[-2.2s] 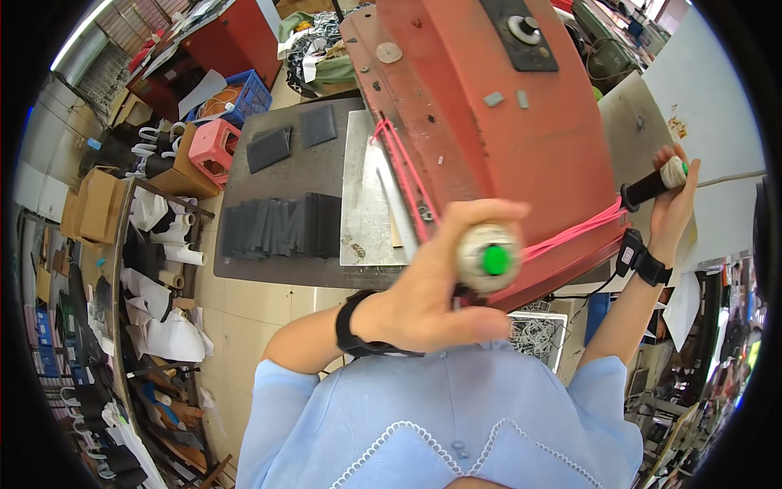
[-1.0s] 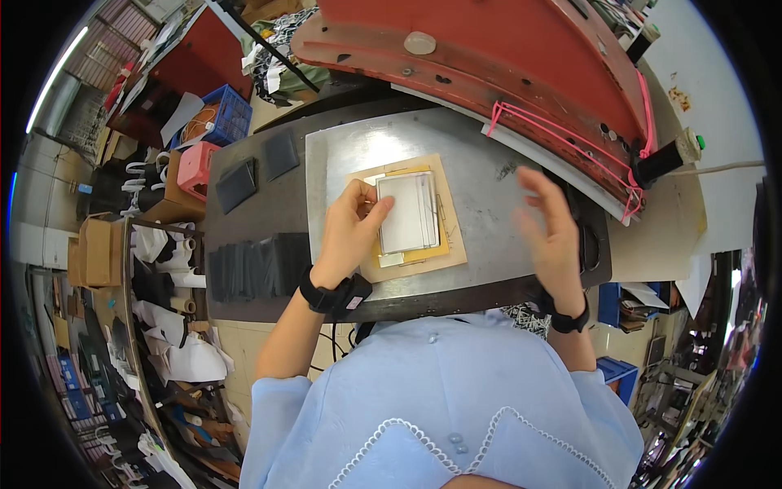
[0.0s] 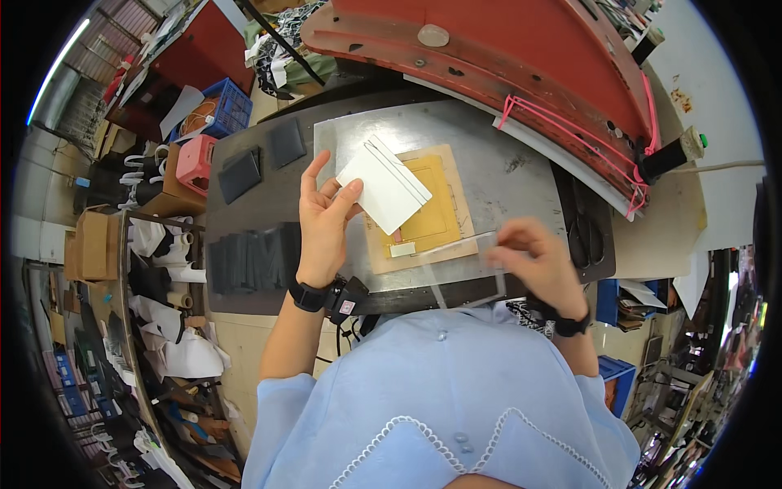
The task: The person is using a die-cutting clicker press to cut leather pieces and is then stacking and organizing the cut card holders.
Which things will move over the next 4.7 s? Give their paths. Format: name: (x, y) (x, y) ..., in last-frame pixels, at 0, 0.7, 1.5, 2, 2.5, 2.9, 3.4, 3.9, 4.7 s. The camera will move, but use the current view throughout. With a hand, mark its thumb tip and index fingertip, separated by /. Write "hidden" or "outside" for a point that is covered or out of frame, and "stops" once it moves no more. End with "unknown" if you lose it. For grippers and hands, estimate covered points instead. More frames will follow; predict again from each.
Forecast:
black card holder with white back: (384, 185) (386, 221) (406, 236) (404, 240) (426, 217) (428, 219) (427, 220) (314, 236) (301, 254)
left hand: (357, 181)/(334, 154) (368, 277)/(375, 279) (349, 235)/(370, 219) (384, 253)/(370, 222) (396, 219)/(398, 198) (394, 213)/(398, 197) (391, 216)/(396, 209) (296, 246)/(287, 235) (251, 192)/(242, 170)
right hand: (496, 253)/(496, 238) (527, 252)/(515, 232) (424, 236)/(425, 222) (433, 233)/(429, 224) (465, 209)/(459, 199) (465, 206)/(458, 196) (463, 206)/(456, 199) (459, 216)/(450, 207) (478, 218)/(470, 211)

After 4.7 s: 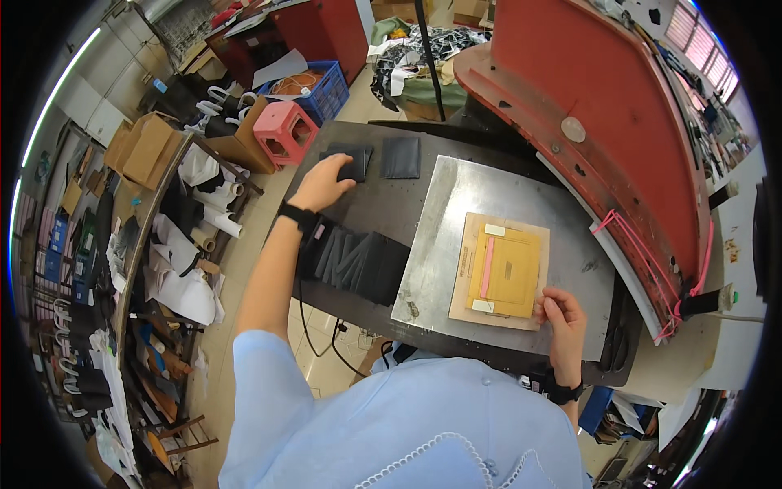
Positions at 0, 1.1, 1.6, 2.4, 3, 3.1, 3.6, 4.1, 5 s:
black card holder with white back: (347, 164) (517, 300) (515, 271) (508, 271) stops
left hand: (350, 184)/(349, 159) (478, 313)/(497, 311) (481, 288)/(489, 267) (481, 292)/(491, 266) (476, 285)/(486, 264) (474, 280)/(484, 262) (487, 292)/(499, 262) (486, 293)/(499, 259) (477, 294)/(492, 261)
right hand: (548, 301)/(543, 292) (531, 305)/(521, 304) (526, 277)/(529, 265) (525, 282)/(535, 267) (522, 281)/(531, 265) (522, 281)/(531, 265) (523, 280)/(532, 263) (524, 279)/(532, 263) (503, 298)/(505, 269)

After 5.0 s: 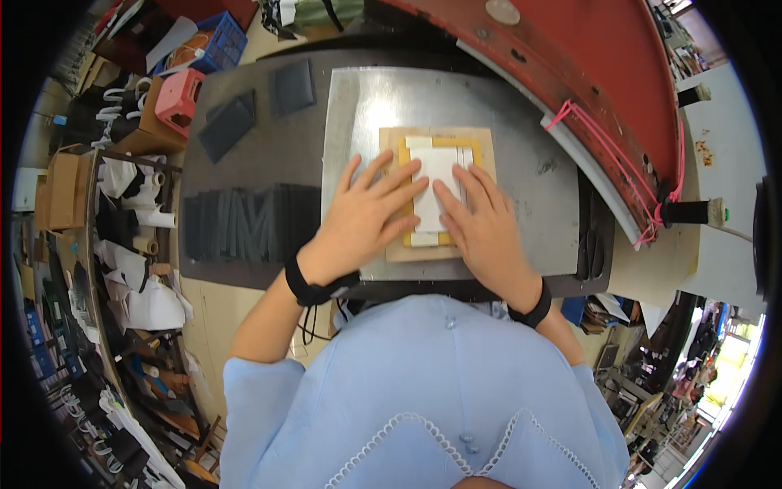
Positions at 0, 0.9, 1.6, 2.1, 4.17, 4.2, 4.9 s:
red clicker press swing arm: (586, 61) (586, 61) (586, 61) (586, 61) (539, 182) (541, 184) (523, 182)
left hand: (415, 223)/(423, 181) (418, 218)/(427, 182) (436, 211)/(455, 174) (434, 210)/(450, 172) (261, 409)/(341, 334) (266, 409)/(341, 334) (249, 456)/(368, 322)
right hand: (448, 221)/(441, 186) (458, 217)/(460, 182) (477, 251)/(470, 223) (598, 208)/(616, 181) (707, 268)/(690, 245) (707, 270)/(689, 251) (709, 263)/(690, 221)

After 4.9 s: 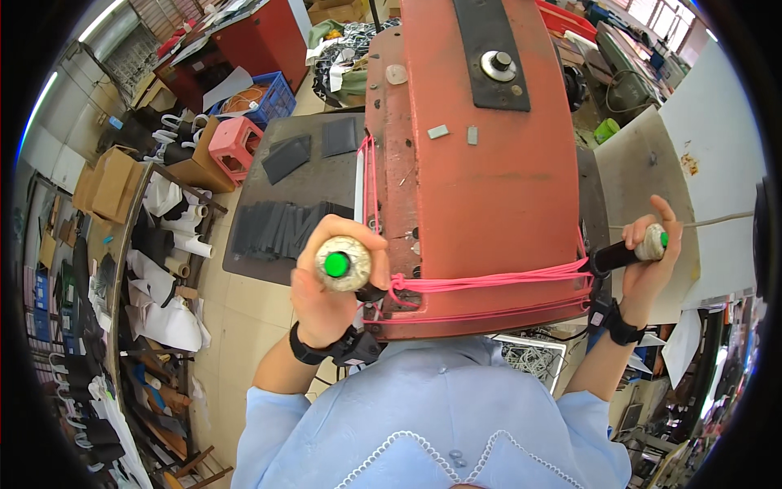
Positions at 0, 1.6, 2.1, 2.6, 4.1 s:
red clicker press swing arm: (483, 171) (549, 100) stops
black card holder with white back: hidden (448, 201) (463, 249) (480, 218) (440, 166)
thin leather offcut frame: hidden hidden hidden (501, 208) (569, 360)
left hand: (273, 277)/(376, 239) (436, 227)/(449, 210) (469, 205)/(480, 189) (447, 214)/(446, 200) (414, 173)/(411, 151)
right hand: (681, 225)/(652, 197) (512, 232)/(513, 211) (481, 236)/(475, 229) (495, 229)/(497, 225) (586, 367)/(589, 365)

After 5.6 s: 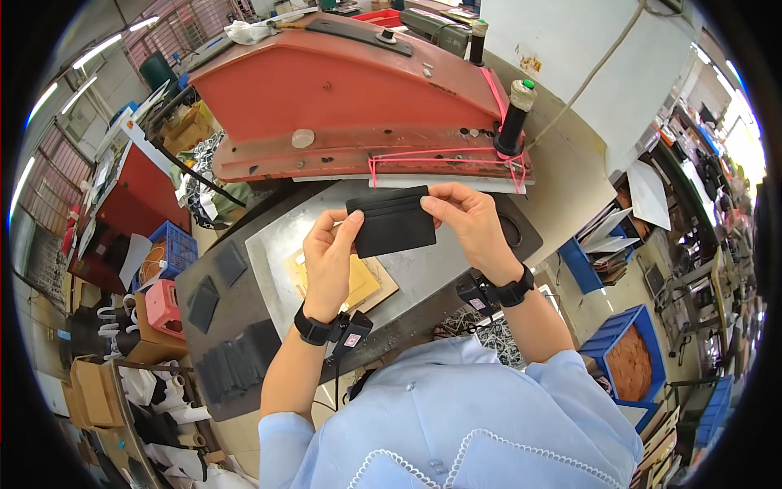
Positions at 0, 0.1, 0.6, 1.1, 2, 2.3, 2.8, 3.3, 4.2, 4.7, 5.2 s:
black card holder with white back: (391, 221) (397, 218) (344, 260) (296, 326) (291, 343) (268, 344) stops
black card holder with white back: (203, 304) (203, 304) (203, 304) (203, 304) (203, 304) (203, 304) (212, 299) (202, 300) (342, 270) stops
left hand: (354, 215)/(361, 214) (362, 215)/(368, 208) (309, 268)/(310, 244) (275, 343)/(269, 320) (286, 350)/(280, 342) (279, 355)/(245, 337) (211, 312)/(192, 298) (195, 310)/(188, 297) (331, 303)/(323, 283) (334, 303)/(321, 280) (335, 296)/(325, 271)
right hand: (428, 201)/(423, 196) (435, 200)/(429, 193) (378, 233)/(371, 224) (316, 293)/(310, 288) (327, 313)/(317, 299) (322, 309)/(316, 300) (341, 288)/(334, 282) (358, 281)/(352, 278) (359, 262)/(359, 254) (355, 266)/(355, 249) (356, 272)/(352, 259)

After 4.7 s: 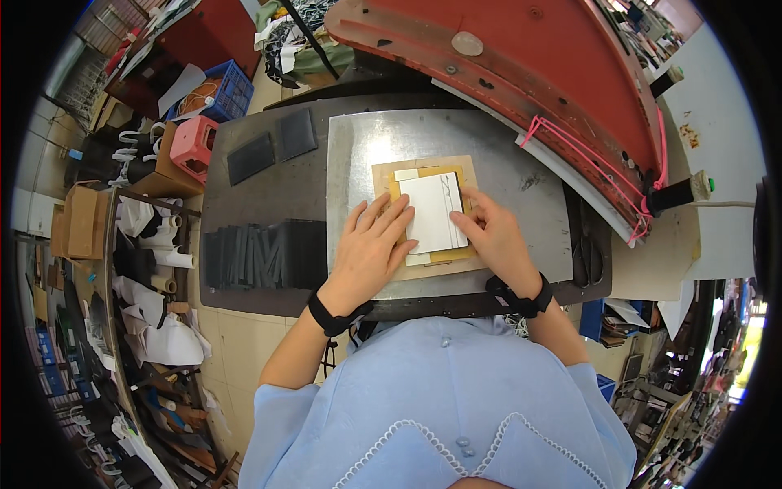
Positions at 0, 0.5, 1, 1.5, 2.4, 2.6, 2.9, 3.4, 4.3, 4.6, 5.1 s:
left hand: (410, 243)/(409, 211) (417, 237)/(421, 205) (416, 241)/(423, 206) (415, 241)/(423, 209) (419, 248)/(424, 218) (418, 250)/(428, 216) (414, 244)/(427, 210) (419, 245)/(431, 212) (420, 248)/(433, 214) (420, 247)/(426, 209) (417, 241)/(427, 210)
right hand: (455, 216)/(460, 194) (454, 223)/(453, 204) (456, 237)/(455, 211) (449, 252)/(447, 223) (451, 259)/(447, 232) (451, 259)/(446, 233) (452, 249)/(447, 228) (450, 249)/(447, 229) (444, 244)/(441, 207) (442, 242)/(440, 203) (455, 245)/(459, 206)

